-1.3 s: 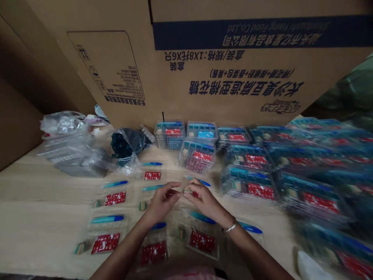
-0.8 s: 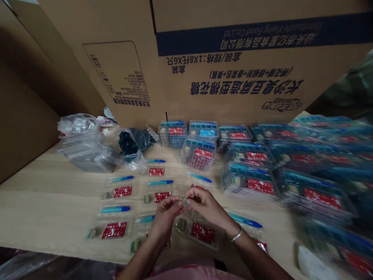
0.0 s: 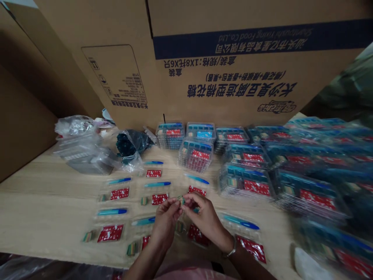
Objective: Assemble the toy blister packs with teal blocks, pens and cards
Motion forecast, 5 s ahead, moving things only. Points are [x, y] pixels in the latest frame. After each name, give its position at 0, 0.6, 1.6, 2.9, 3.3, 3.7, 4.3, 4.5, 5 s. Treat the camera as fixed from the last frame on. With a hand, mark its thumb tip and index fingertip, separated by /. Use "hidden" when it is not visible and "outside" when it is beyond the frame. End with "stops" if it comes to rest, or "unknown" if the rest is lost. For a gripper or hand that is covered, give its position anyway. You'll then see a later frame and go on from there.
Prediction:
small teal and tan block: [182, 201] [180, 204] [185, 212] [179, 188] stops
left hand: [181, 203]/[176, 200] [180, 203]/[175, 203] [184, 216]/[184, 211] [175, 195]/[180, 190] [180, 197]/[181, 194] [128, 211]/[128, 203] [130, 240]/[127, 219] [137, 242]/[138, 223] [131, 235]/[129, 221]
right hand: [185, 205]/[183, 203] [182, 205]/[182, 200] [186, 213]/[184, 210] [183, 186]/[180, 186] [184, 186]/[182, 188] [182, 190]/[183, 192] [229, 241]/[230, 218] [223, 239]/[225, 218] [255, 243]/[247, 226]

